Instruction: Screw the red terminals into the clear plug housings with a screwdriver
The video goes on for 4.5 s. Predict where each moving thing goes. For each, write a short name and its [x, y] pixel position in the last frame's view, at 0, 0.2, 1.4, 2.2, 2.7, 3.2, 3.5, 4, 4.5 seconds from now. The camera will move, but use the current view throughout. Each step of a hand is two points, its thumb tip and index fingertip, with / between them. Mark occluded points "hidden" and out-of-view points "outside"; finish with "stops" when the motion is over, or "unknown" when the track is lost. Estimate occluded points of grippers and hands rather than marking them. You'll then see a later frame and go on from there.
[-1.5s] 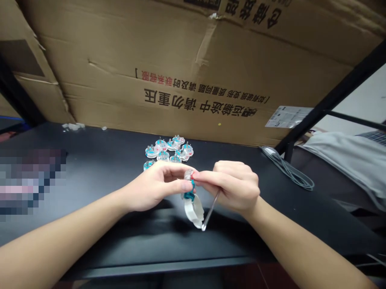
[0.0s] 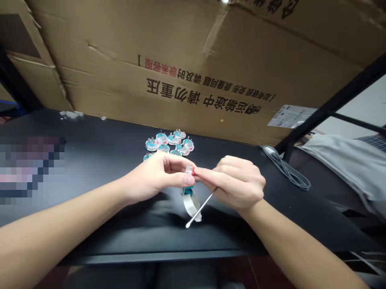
screwdriver with red and purple handle: [212, 194] [211, 195] [213, 162] [216, 195] [216, 195] [217, 188] [217, 186] [209, 152] [209, 151]
clear and teal plug housing with white shell: [190, 193] [189, 195] [192, 183] [188, 191] [188, 189] [189, 183] [190, 183] [185, 173] [185, 172]
left hand: [199, 184]/[199, 181] [199, 183]/[198, 184] [194, 167]/[201, 169] [198, 170]/[211, 168] [198, 171]/[212, 157] [193, 166]/[204, 147] [192, 164]/[201, 164] [183, 154]/[189, 153] [181, 151]/[184, 148]
right hand: [197, 174]/[193, 173] [197, 175]/[195, 172] [199, 172]/[195, 158] [197, 176]/[196, 173] [199, 168]/[196, 170] [200, 166]/[193, 164] [198, 166]/[194, 165] [213, 154]/[204, 157] [212, 150]/[208, 157]

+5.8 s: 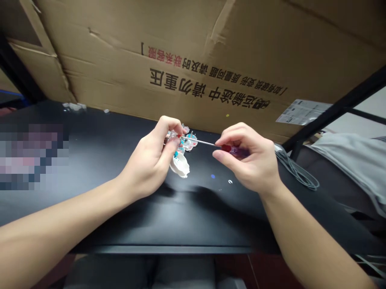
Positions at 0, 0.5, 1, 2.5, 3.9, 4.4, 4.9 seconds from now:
screwdriver with red and purple handle: [217, 145] [219, 146] [215, 145] [221, 145] [211, 173] [212, 170] [213, 170]
clear and teal plug housing with white shell: [179, 156] [177, 152] [176, 153] [182, 153] [184, 180] [189, 177] [192, 178]
left hand: [177, 139]/[184, 135] [176, 137]/[182, 134] [178, 138]/[184, 137] [183, 135]/[194, 124] [199, 159]/[205, 161] [198, 156]/[207, 153] [197, 157]/[206, 147]
right hand: [215, 147]/[216, 148] [216, 148]/[223, 145] [214, 147]/[218, 148] [220, 147]/[222, 149] [200, 160]/[194, 161] [202, 159]/[200, 162] [203, 158]/[201, 161]

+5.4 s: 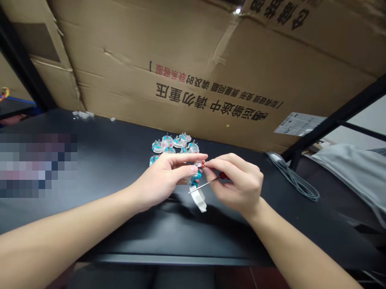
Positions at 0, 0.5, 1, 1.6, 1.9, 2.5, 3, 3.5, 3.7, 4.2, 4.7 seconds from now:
screwdriver with red and purple handle: [215, 179] [215, 179] [214, 179] [216, 184] [217, 183] [216, 183] [216, 182] [217, 185] [220, 182] [220, 159] [218, 157]
clear and teal plug housing with white shell: [197, 185] [197, 185] [198, 186] [199, 194] [199, 191] [197, 192] [195, 187] [193, 191] [193, 191] [191, 185] [190, 181]
left hand: [204, 168]/[210, 158] [204, 166]/[207, 161] [205, 168]/[208, 163] [203, 169]/[206, 161] [203, 169]/[205, 159] [203, 166]/[204, 159] [205, 163]/[209, 160] [208, 167]/[213, 163] [205, 167]/[213, 167] [195, 153]/[198, 155] [193, 151]/[196, 153]
right hand: [208, 166]/[205, 169] [209, 167]/[206, 170] [211, 168]/[206, 173] [213, 171]/[209, 177] [212, 171]/[207, 173] [211, 169]/[206, 172] [209, 166]/[206, 168] [205, 168]/[204, 171] [200, 169]/[208, 174] [221, 157]/[220, 166] [217, 155]/[218, 164]

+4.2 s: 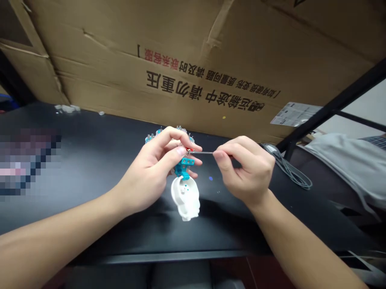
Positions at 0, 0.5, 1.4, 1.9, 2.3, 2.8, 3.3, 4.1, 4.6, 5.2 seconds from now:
screwdriver with red and purple handle: [216, 153] [215, 150] [212, 150] [212, 149] [220, 148] [218, 152] [220, 158] [219, 158] [213, 162] [207, 158]
clear and teal plug housing with white shell: [185, 181] [184, 177] [175, 160] [173, 152] [181, 151] [181, 153] [177, 162] [184, 166] [182, 159] [179, 159]
left hand: [189, 147]/[192, 149] [187, 145]/[191, 147] [179, 141]/[185, 140] [177, 140]/[183, 120] [185, 146]/[186, 121] [187, 160]/[191, 138] [186, 154]/[189, 153] [191, 159]/[195, 152] [187, 174]/[192, 156] [187, 166]/[189, 158]
right hand: [217, 150]/[216, 160] [213, 147]/[214, 157] [217, 154]/[212, 153] [213, 153]/[214, 148] [215, 152]/[219, 150] [216, 156]/[218, 155] [221, 157]/[220, 162] [217, 157]/[213, 162] [215, 162]/[209, 166] [207, 161]/[201, 160]

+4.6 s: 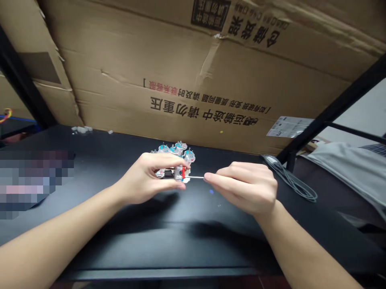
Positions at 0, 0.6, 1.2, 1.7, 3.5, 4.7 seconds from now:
screwdriver with red and purple handle: [209, 177] [203, 174] [207, 164] [213, 162] [209, 163] [210, 164]
clear and teal plug housing with white shell: [182, 173] [180, 174] [167, 186] [166, 173] stops
left hand: [186, 188]/[190, 172] [186, 181]/[188, 173] [176, 197]/[180, 184] [168, 177]/[172, 169] [145, 155]/[144, 148] [146, 154]/[145, 149]
right hand: [211, 177]/[205, 181] [204, 176]/[198, 175] [203, 167]/[199, 164] [211, 167]/[207, 165] [207, 164]/[209, 157] [207, 164]/[209, 159]

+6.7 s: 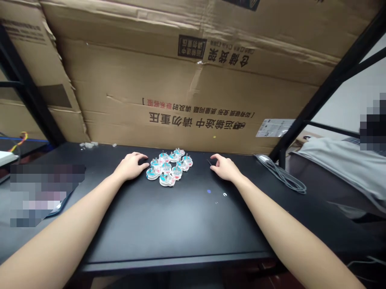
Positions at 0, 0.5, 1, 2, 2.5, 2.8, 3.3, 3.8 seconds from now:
screwdriver with red and purple handle: [213, 161] [208, 168] [214, 165] [211, 160] [212, 163] [212, 161] [212, 157] [188, 180]
right hand: [212, 166]/[211, 159] [209, 164]/[211, 167] [208, 166]/[208, 162] stops

